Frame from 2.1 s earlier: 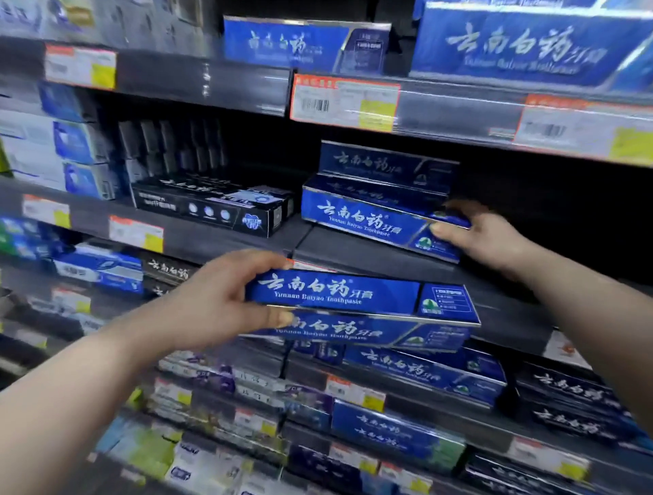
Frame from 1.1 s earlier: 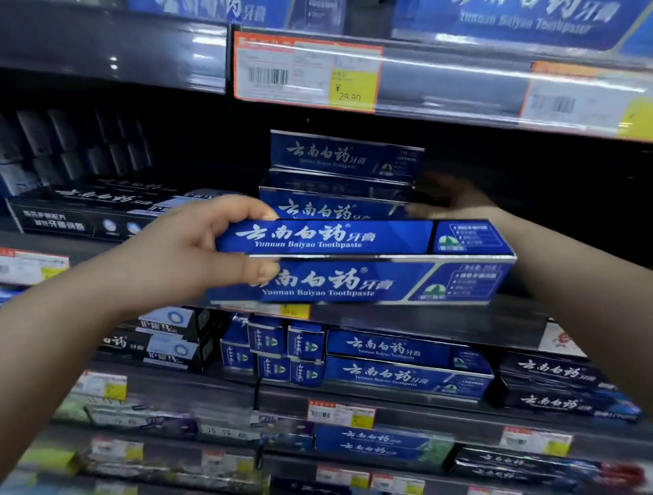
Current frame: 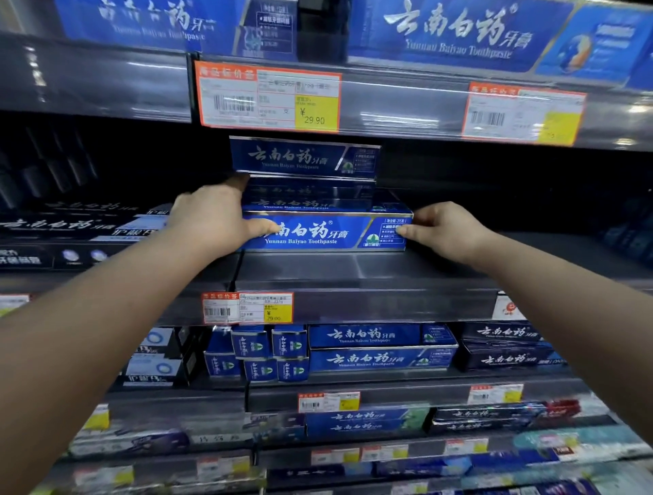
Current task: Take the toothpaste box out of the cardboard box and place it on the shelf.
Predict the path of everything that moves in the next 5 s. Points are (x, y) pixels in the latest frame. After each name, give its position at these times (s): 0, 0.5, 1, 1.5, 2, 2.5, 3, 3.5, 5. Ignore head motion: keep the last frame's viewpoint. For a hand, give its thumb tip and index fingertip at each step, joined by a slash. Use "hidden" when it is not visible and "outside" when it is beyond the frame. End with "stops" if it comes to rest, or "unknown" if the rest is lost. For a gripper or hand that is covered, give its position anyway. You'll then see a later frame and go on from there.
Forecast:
left hand: (280, 222)/(246, 176) (344, 227)/(307, 182) outside outside outside outside outside outside outside
right hand: (394, 226)/(396, 229) (445, 235)/(448, 207) outside unknown

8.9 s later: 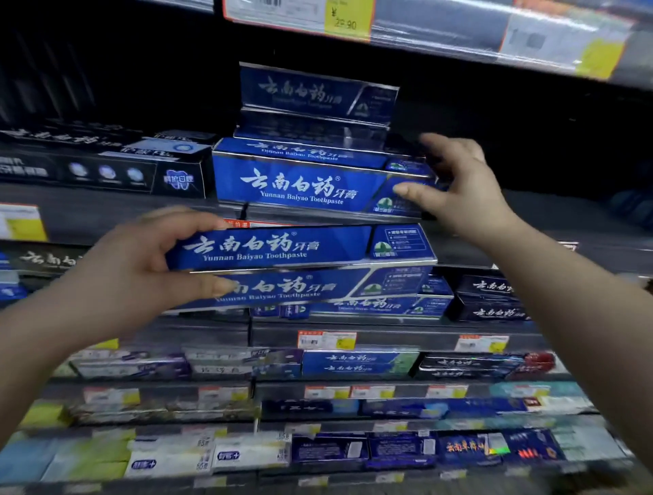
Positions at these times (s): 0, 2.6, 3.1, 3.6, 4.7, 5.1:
blue Yunnan Baiyao toothpaste box: (324, 181) (310, 184) (310, 184) (314, 189) (327, 122) (326, 118)
blue Yunnan Baiyao toothpaste box: (301, 263) (322, 107) (322, 108) (330, 103) hidden hidden
right hand: (393, 189)/(418, 138) (396, 133)/(398, 117) (398, 131)/(398, 120) (407, 174)/(410, 150) (416, 130)/(427, 137) (402, 149)/(409, 146)

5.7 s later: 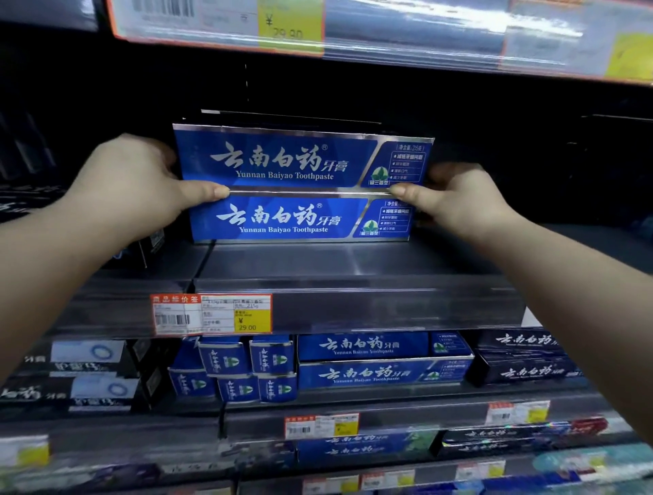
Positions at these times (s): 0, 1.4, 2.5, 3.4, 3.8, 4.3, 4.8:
left hand: (234, 185)/(198, 182) outside outside outside outside outside outside

